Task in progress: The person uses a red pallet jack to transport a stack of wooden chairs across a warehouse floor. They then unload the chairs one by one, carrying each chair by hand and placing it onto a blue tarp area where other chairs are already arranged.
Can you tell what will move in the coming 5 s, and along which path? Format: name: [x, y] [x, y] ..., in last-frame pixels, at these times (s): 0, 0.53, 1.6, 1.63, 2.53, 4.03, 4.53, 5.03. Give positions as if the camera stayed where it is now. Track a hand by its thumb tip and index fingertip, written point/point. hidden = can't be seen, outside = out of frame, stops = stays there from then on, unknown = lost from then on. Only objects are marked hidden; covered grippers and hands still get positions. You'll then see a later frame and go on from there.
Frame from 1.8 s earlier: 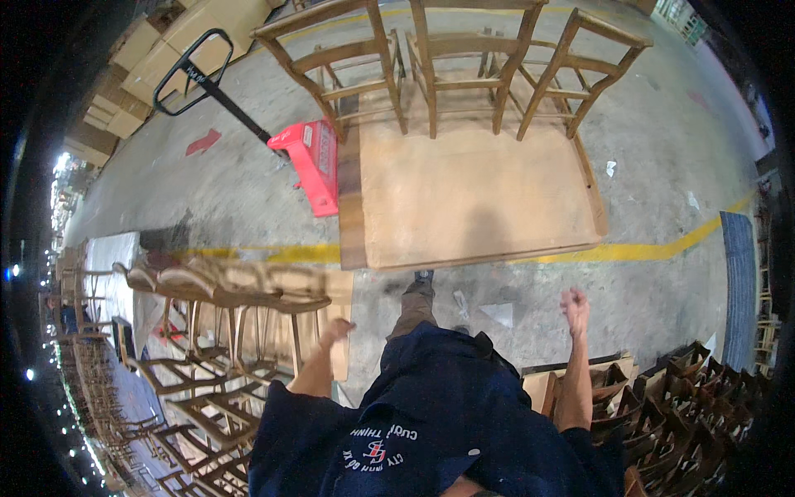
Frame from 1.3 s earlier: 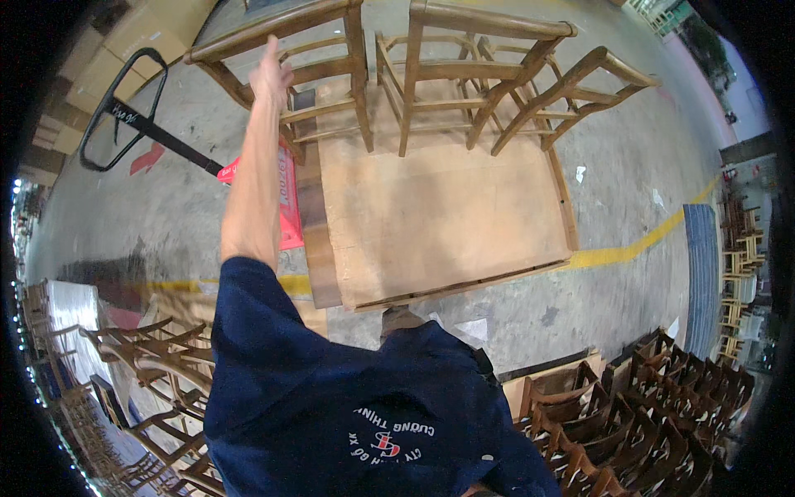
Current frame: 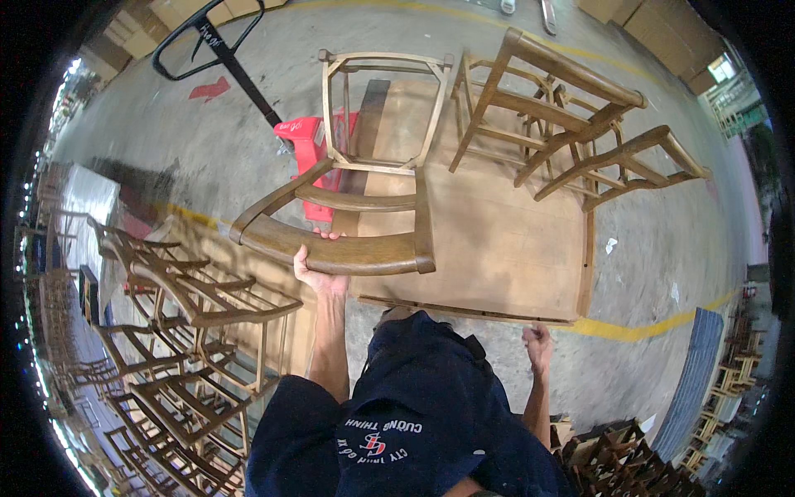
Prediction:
wooden chair frame: [366, 174] [372, 225] [400, 218] [403, 219] [366, 329] outside outside outside
left hand: [303, 248]/[317, 233] [284, 271]/[312, 258] [291, 212]/[286, 210] [292, 212]/[285, 208] outside outside outside outside
right hand: [524, 331]/[532, 324] [432, 309]/[456, 246] [460, 230]/[462, 225] [473, 223]/[473, 218] [475, 387]/[467, 379] outside outside outside

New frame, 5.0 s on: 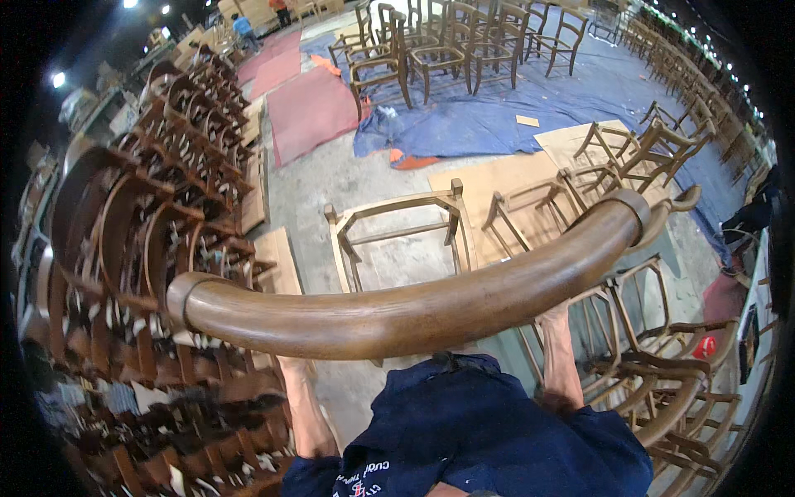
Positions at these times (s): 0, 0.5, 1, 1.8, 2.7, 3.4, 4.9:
wooden chair frame: [407, 292] [404, 158] [453, 85] [503, 64] [526, 57] [523, 44] [534, 58]
left hand: [290, 313]/[292, 303] [322, 107]/[323, 106] [390, 48]/[388, 47] [470, 36]/[470, 39] [521, 49]/[523, 46] [485, 62]/[481, 66] [504, 51]/[499, 56]
right hand: [542, 269]/[545, 244] [506, 85]/[500, 88] [512, 39]/[516, 41] [522, 23]/[525, 23] [512, 11]/[516, 13] [524, 8]/[525, 10] [549, 21]/[557, 20]

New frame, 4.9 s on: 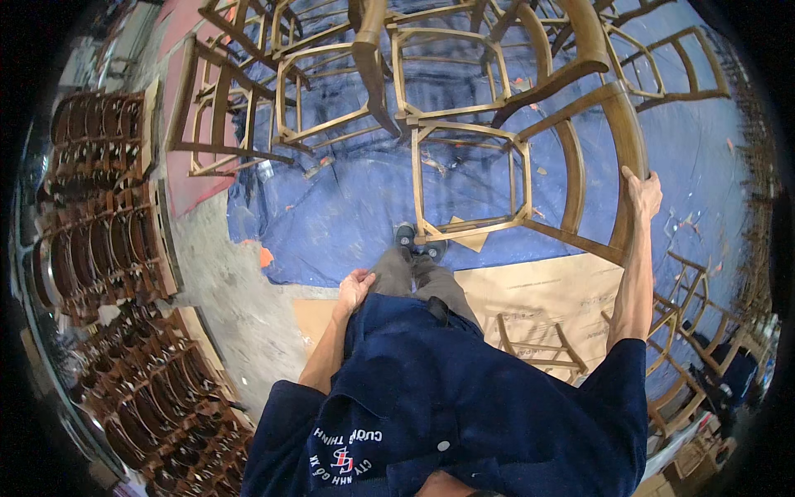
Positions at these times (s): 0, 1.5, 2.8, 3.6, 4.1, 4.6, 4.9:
wooden chair frame: [524, 176] [528, 200] [528, 200] [528, 200] [528, 200] hidden hidden
left hand: [372, 275]/[364, 271] [313, 307]/[312, 306] [269, 323]/[277, 316] [231, 419]/[238, 418] [256, 408]/[256, 405] [281, 477]/[287, 474] [289, 493]/[293, 491]
right hand: [626, 171]/[652, 174] [535, 222]/[568, 213] [162, 292]/[159, 286] [196, 347]/[196, 341] [210, 435]/[209, 432] [230, 443]/[229, 439] [244, 453]/[242, 449]

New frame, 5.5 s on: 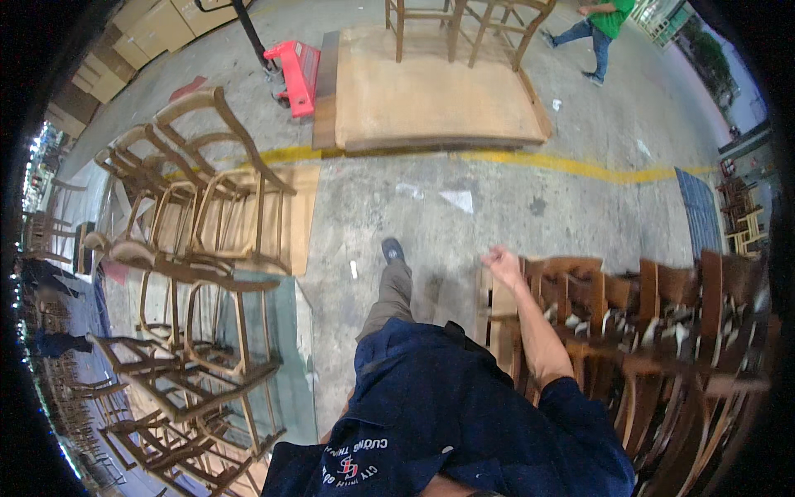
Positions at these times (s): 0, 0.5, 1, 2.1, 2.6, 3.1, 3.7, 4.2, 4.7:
wooden chair frame: [425, 25] [425, 25] [425, 25] outside [454, 10] [471, 37] [469, 25] [447, 6] [436, 28]
left hand: [366, 389]/[367, 393] [336, 128]/[331, 134] [378, 188]/[374, 198] [380, 41]/[372, 44] [464, 40]/[473, 28] [473, 37]/[477, 37] [426, 7]/[416, 16] [393, 13]/[387, 25] [420, 91]/[428, 102]
right hand: [484, 261]/[492, 254] [485, 251]/[488, 256] [442, 8]/[445, 2] [456, 7]/[449, 1] [527, 30]/[517, 19] [560, 36]/[572, 52] [572, 46]/[580, 63] unknown

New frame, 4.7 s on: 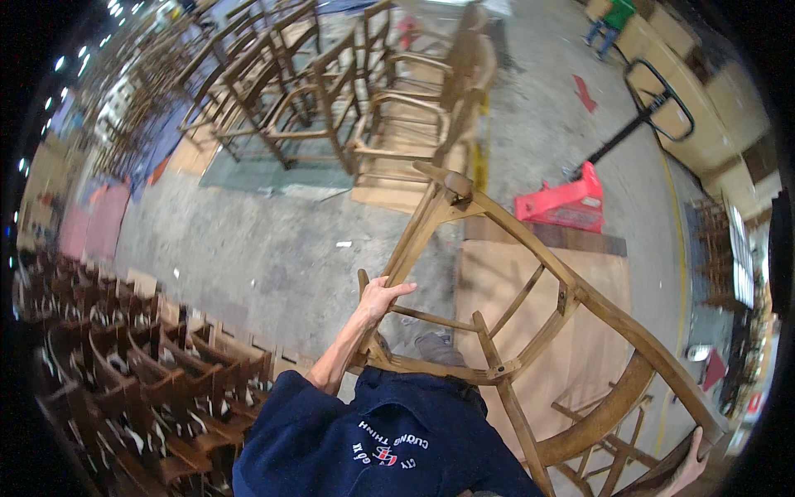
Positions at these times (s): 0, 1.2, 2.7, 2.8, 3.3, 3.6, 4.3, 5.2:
wooden chair frame: [528, 329] [192, 142] [109, 113] [108, 113] [102, 110] [107, 102] [112, 79] [126, 84]
left hand: [412, 284]/[397, 291] [172, 287]/[177, 293] [97, 186]/[99, 189] [97, 184]/[98, 187] [91, 167]/[92, 169] [94, 150]/[95, 153] [107, 114]/[107, 116] [133, 118]/[136, 120]

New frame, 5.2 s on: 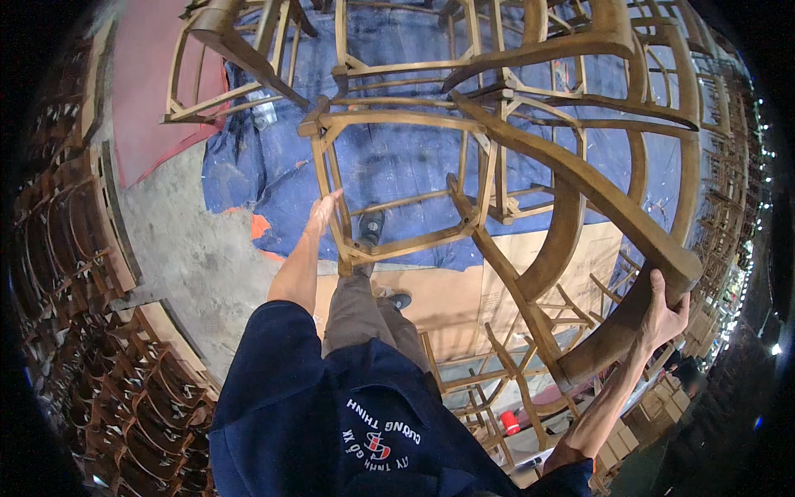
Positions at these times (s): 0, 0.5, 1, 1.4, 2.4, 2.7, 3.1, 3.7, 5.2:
wooden chair frame: [491, 205] [458, 141] [457, 135] [455, 155] [516, 215] [482, 236] [409, 299] hidden hidden
left hand: [340, 190]/[337, 201] [342, 173]/[327, 181] [345, 176]/[330, 180] [366, 188]/[342, 188] [386, 370]/[381, 367] [397, 390]/[396, 386] [316, 407]/[317, 401] [341, 440]/[342, 436] [305, 455]/[308, 450]
right hand: [659, 272]/[673, 269] [623, 187]/[647, 198] [604, 165]/[636, 166] [614, 193]/[640, 195] [616, 190]/[642, 187] [598, 232]/[632, 225] [412, 350]/[425, 339] [229, 365]/[231, 360] [243, 486]/[238, 484]

